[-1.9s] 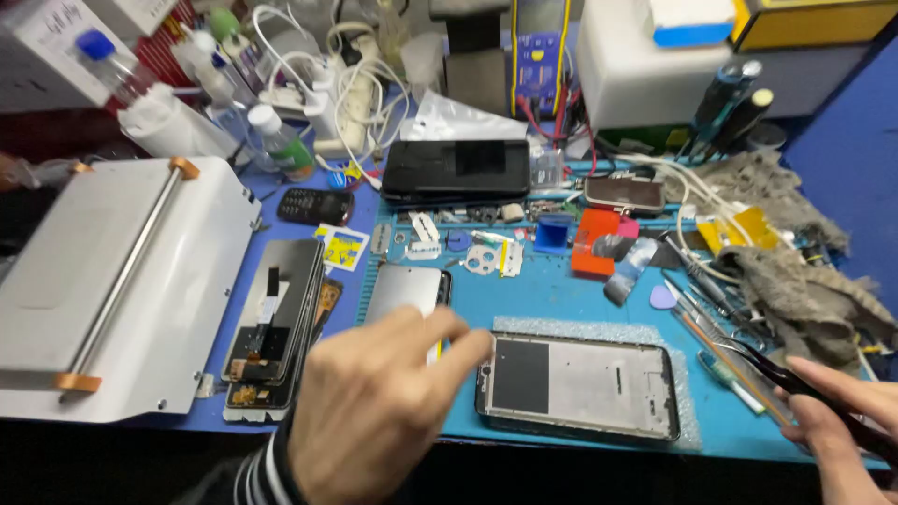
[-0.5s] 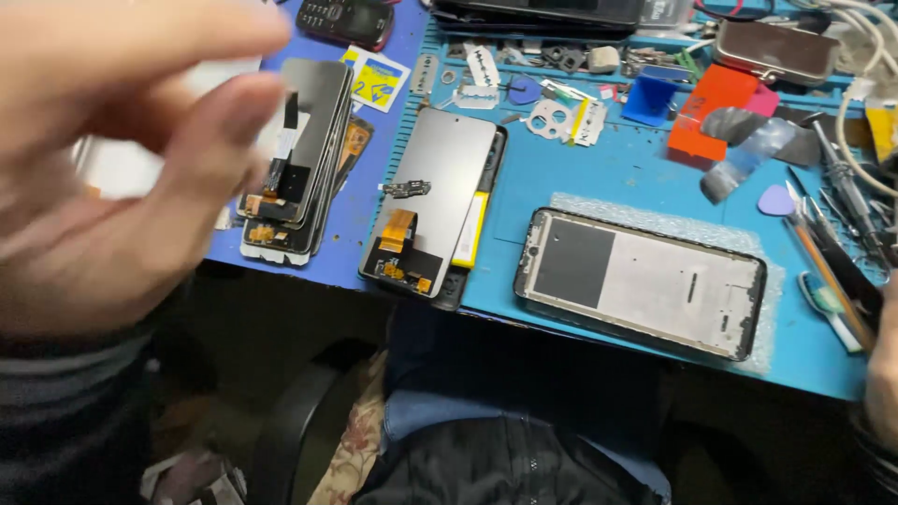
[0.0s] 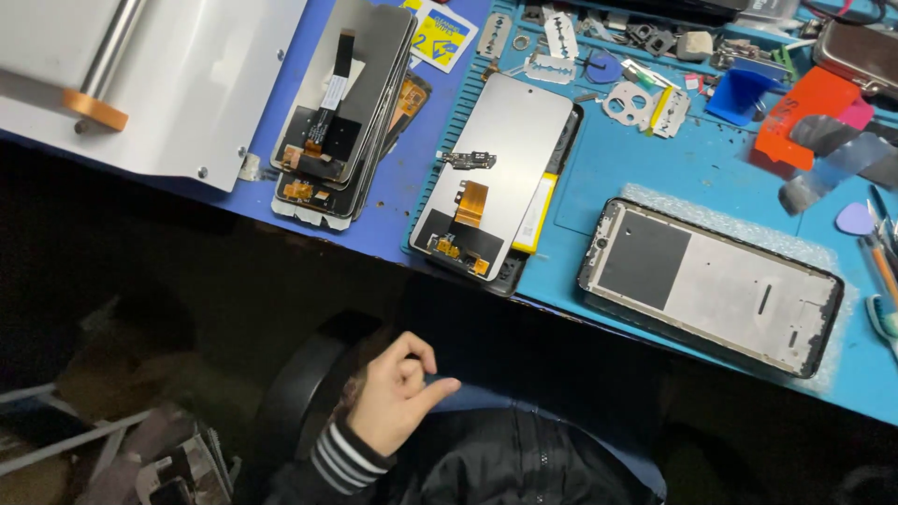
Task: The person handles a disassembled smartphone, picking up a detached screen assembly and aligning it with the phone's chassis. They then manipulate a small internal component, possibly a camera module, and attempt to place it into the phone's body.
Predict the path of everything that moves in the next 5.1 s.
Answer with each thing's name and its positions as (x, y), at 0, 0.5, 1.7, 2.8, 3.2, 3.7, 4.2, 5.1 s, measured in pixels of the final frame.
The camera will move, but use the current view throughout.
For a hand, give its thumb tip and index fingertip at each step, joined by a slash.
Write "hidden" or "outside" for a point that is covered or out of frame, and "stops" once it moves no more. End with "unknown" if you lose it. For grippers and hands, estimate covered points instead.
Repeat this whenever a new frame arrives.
phone screen assembly with orange flex cable: (494, 175) (494, 175) (494, 175) (476, 143) (487, 116) (646, 153) (653, 160) outside
small black circuit board: (467, 159) (467, 159) (686, 139) (646, 201) (512, 202) (510, 197) stops
left hand: (458, 386)/(434, 373) (490, 319)/(483, 296) (423, 358)/(413, 334) (479, 226)/(355, 90) (483, 234)/(303, 94) (615, 237)/(482, 92) (637, 249)/(496, 156) (825, 454)/(760, 279)

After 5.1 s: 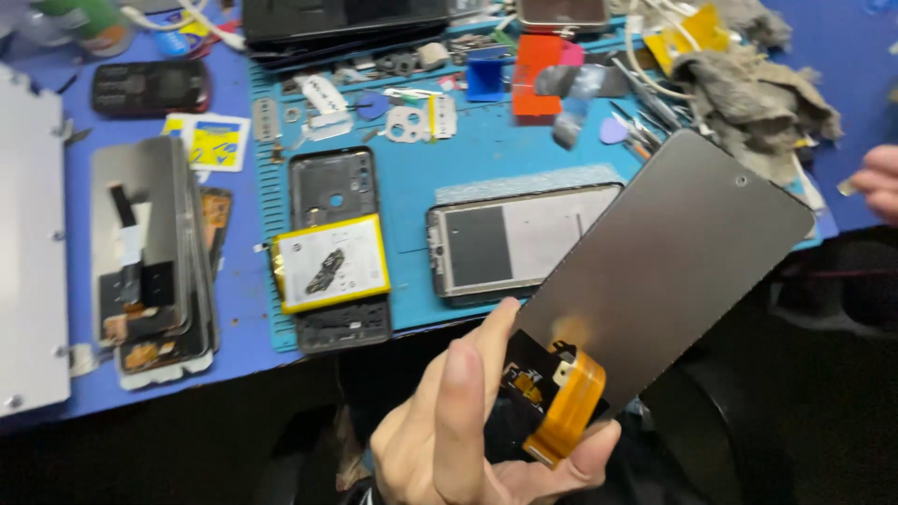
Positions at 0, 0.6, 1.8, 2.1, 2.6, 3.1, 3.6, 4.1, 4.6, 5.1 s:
phone screen assembly with orange flex cable: (652, 288) (881, 288) (760, 309) (809, 311) (812, 316) (778, 335) (821, 366) (851, 370) (826, 354) (750, 312)
left hand: (612, 415)/(449, 345) (819, 393)/(731, 297) (787, 303)/(790, 279) (811, 310)/(810, 260) (812, 313)/(804, 260) (828, 309)/(765, 268) (753, 215)/(778, 226) outside/(845, 278) (897, 218)/(848, 159) (724, 164)/(722, 226)
right hand: (874, 206)/(861, 207) outside/(846, 277) (779, 212)/(768, 191) (891, 143)/(834, 167) outside/(896, 175) (816, 285)/(769, 263) (890, 305)/(840, 263) (890, 314)/(837, 271) outside/(856, 251) (800, 234)/(785, 259)

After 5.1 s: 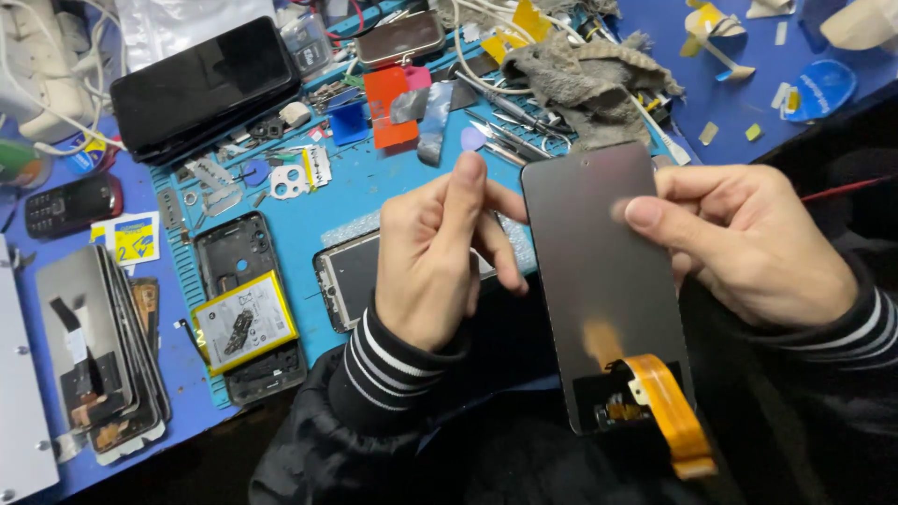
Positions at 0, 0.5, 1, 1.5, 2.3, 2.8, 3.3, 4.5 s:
phone screen assembly with orange flex cable: (610, 288) (567, 252) (614, 238) (650, 259) (676, 234) (626, 230) (598, 219) (669, 169)
left hand: (485, 167)/(531, 217) (571, 263)/(564, 272) (509, 280)/(518, 246) (559, 222)/(559, 308) (520, 349)/(559, 278) (579, 272)/(555, 323) (538, 233)/(517, 293) (522, 274)/(563, 272)
right hand: (631, 208)/(629, 233) (593, 186)/(593, 199) (646, 158)/(647, 183) (700, 177)/(718, 213) (724, 154)/(713, 174) (603, 244)/(613, 170) (748, 209)/(690, 205) (722, 188)/(719, 210)

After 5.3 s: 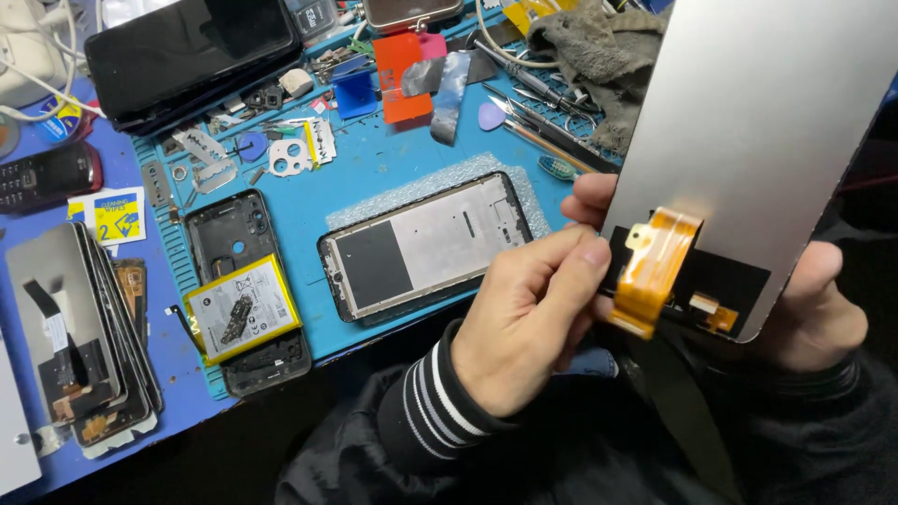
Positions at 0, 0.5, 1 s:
phone screen assembly with orange flex cable: (744, 147) (832, 164) (803, 135)
left hand: (600, 245)/(589, 305) (644, 344)/(682, 350) (685, 308)/(632, 166)
right hand: (833, 257)/(617, 177) outside/(800, 184) (881, 259)/(706, 144)

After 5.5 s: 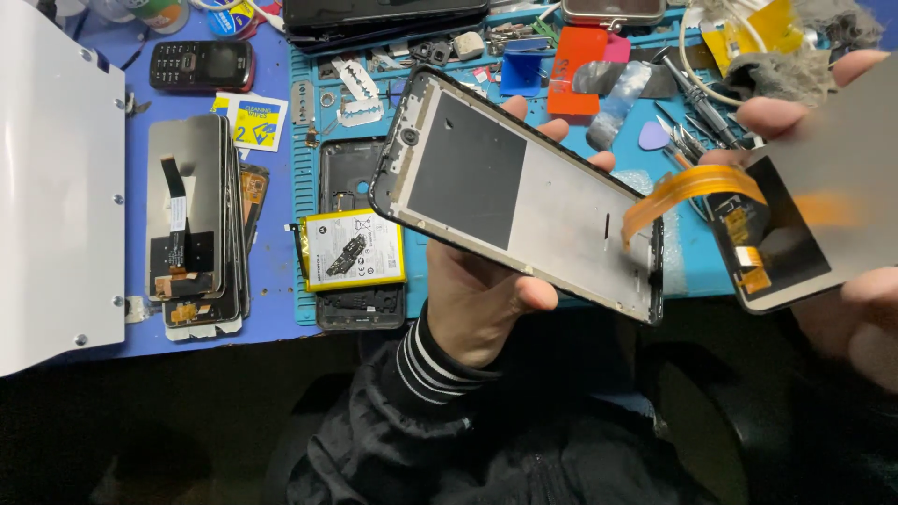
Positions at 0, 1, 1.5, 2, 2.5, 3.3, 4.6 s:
phone screen assembly with orange flex cable: (828, 189) (823, 178) (829, 153) (802, 137) (728, 124) (691, 127) (663, 130)
phone chassis with black rim and silver plate: (519, 196) (507, 183) (534, 171) (541, 163) (545, 157) (553, 156) (574, 154)
left hand: (545, 291)/(539, 153) (527, 264)/(524, 146) (583, 282)/(519, 84) (603, 272)/(532, 80) (605, 243)/(528, 85) (619, 248)/(533, 75) (645, 244)/(580, 108)
right hand: (803, 324)/(840, 280) (769, 296)/(772, 124) (761, 281)/(750, 91) (737, 284)/(729, 86) (711, 263)/(679, 90) (703, 269)/(661, 107) (692, 274)/(653, 95)

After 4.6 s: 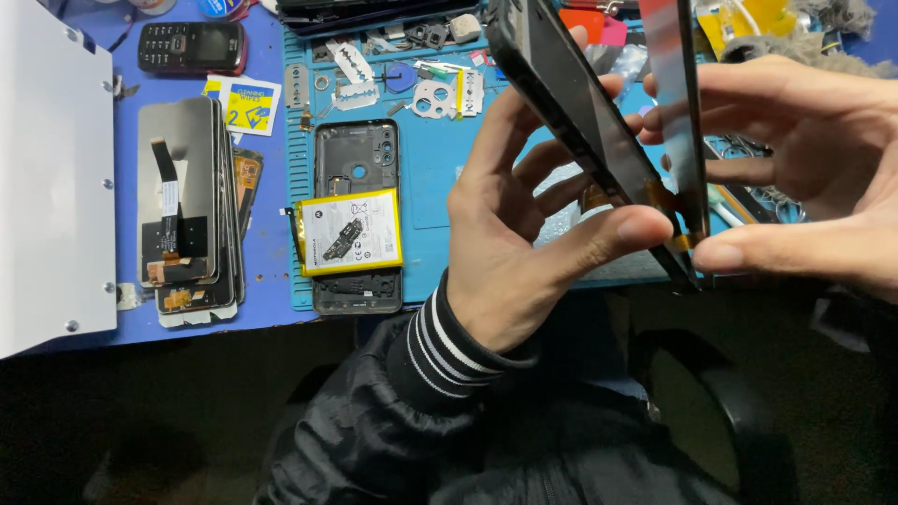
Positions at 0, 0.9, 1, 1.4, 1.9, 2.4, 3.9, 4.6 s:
phone screen assembly with orange flex cable: (678, 112) (604, 120) (607, 119) (650, 130) (654, 117) (586, 123) (511, 138) (501, 137)
phone chassis with black rim and silver plate: (589, 133) (574, 136) (570, 136) (586, 142) (593, 139) (566, 137) (498, 177) (488, 173)
left hand: (664, 226)/(595, 87) (651, 216)/(593, 95) (648, 215)/(589, 92) (641, 213)/(567, 71) (642, 206)/(565, 58) (638, 208)/(582, 85) (543, 192)/(530, 109) (534, 191)/(520, 113)
right hand: (705, 260)/(668, 76) (673, 269)/(636, 91) (673, 270)/(634, 93) (686, 259)/(635, 88) (693, 256)/(643, 89) (669, 261)/(624, 81) (599, 255)/(566, 100) (589, 249)/(561, 108)

